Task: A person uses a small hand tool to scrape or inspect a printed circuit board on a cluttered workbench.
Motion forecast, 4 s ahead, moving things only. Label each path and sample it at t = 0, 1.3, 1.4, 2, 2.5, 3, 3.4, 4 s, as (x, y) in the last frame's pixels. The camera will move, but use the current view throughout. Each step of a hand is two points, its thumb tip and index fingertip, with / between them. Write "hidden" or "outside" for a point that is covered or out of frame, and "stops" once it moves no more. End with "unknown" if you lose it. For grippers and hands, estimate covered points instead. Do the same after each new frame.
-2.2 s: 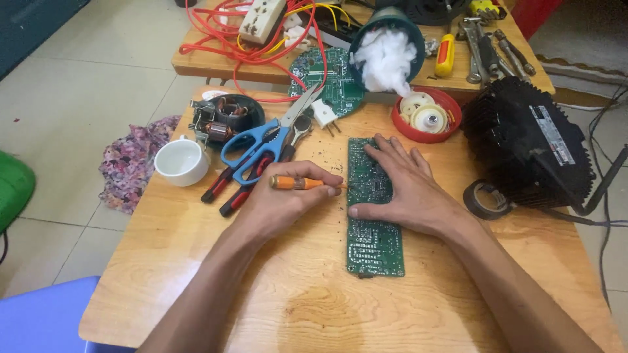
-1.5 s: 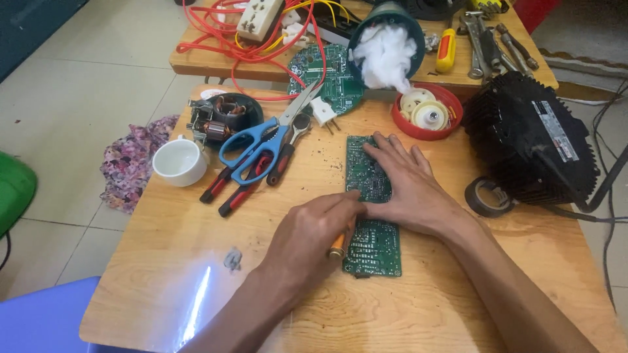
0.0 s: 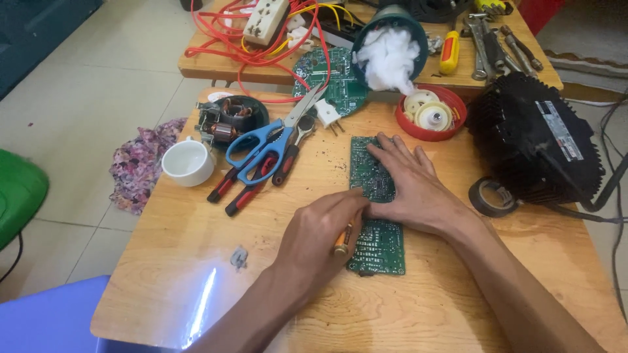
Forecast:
long rectangular green circuit board: (376, 204) (383, 203) (382, 204) (382, 203) (375, 200) (375, 188) stops
small orange-handled screwdriver: (348, 229) (306, 186) (304, 182) (308, 188) (322, 221) (332, 242) (339, 250) (316, 205)
left hand: (352, 224)/(368, 208) (343, 185)/(339, 190) (340, 184)/(336, 187) (339, 190)/(334, 187) (339, 218)/(349, 210) (321, 246)/(344, 224) (321, 243)/(351, 225) (343, 203)/(340, 201)
right hand: (361, 211)/(367, 145) (342, 220)/(355, 155) (341, 218)/(355, 154) (338, 212)/(353, 154) (345, 204)/(378, 157) (356, 207)/(361, 160) stops

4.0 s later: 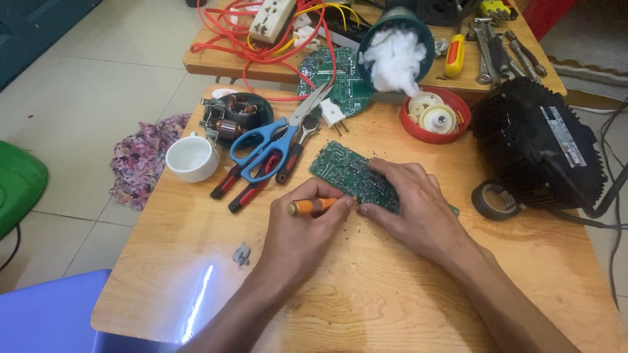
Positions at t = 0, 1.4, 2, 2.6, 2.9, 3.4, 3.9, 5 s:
long rectangular green circuit board: (384, 192) (384, 192) (385, 192) (378, 179) (378, 178) (379, 178) (379, 176) (385, 171)
small orange-handled screwdriver: (322, 205) (348, 250) (333, 212) (355, 221) (363, 221) (347, 202) (357, 216) (308, 188)
left hand: (350, 204)/(346, 202) (329, 257)/(361, 218) (358, 211)/(356, 212) (367, 214)/(368, 207) (372, 216)/(379, 204) (367, 203)/(371, 192) (373, 209)/(379, 196) (306, 185)/(324, 169)
right hand: (363, 208)/(369, 165) (364, 209)/(369, 166) (358, 215)/(389, 158) (374, 198)/(388, 156) (375, 197)/(388, 161) (374, 196)/(388, 160) (375, 196)/(388, 158) (380, 182)/(402, 156)

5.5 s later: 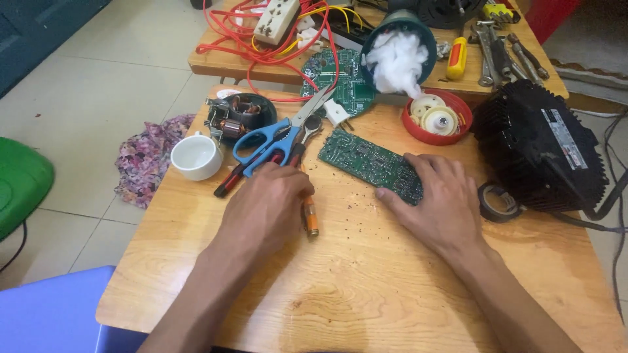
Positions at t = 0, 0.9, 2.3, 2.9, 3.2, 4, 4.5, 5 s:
long rectangular green circuit board: (389, 174) (433, 156) (417, 165) stops
small grey cotton wad: hidden (385, 250) (358, 176) (348, 174) (347, 174) (347, 174) (347, 174) (341, 170)
left hand: (298, 195)/(306, 197) (382, 254)/(380, 245) (352, 182)/(352, 179) (341, 183)/(342, 182) (342, 184)/(342, 181) (340, 182)/(337, 185) (339, 185)/(336, 185) (338, 178)/(333, 182)
right hand: (380, 191)/(407, 158) (448, 157)/(450, 168) (397, 186)/(422, 168) (376, 196)/(383, 205) (379, 196)/(388, 199) (375, 214)/(383, 219) (376, 219)/(384, 226) (318, 271)/(333, 204)

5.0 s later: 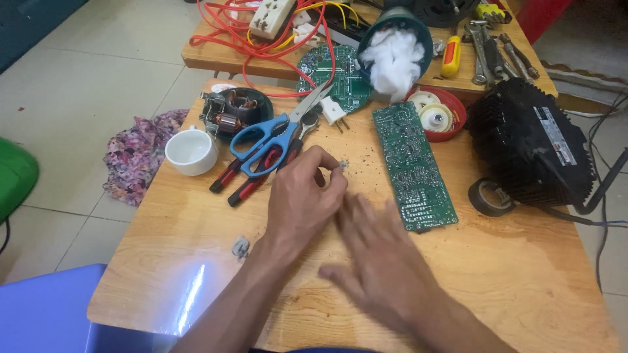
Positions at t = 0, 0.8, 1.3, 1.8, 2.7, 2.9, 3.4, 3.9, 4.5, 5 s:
long rectangular green circuit board: (413, 167) (411, 159) (419, 155) (360, 171) stops
left hand: (338, 172)/(333, 177) (332, 167)/(334, 165) (338, 164)/(343, 157) (365, 185)/(363, 184) (366, 178)/(365, 178) (375, 186)/(374, 187) (386, 183)/(382, 183) (377, 169)/(374, 172) (383, 172)/(379, 177) (373, 166)/(369, 172)
right hand: (317, 266)/(333, 198) (392, 174)/(404, 147) (406, 207)/(453, 171) (365, 219)/(387, 178) (365, 218)/(391, 183) stops

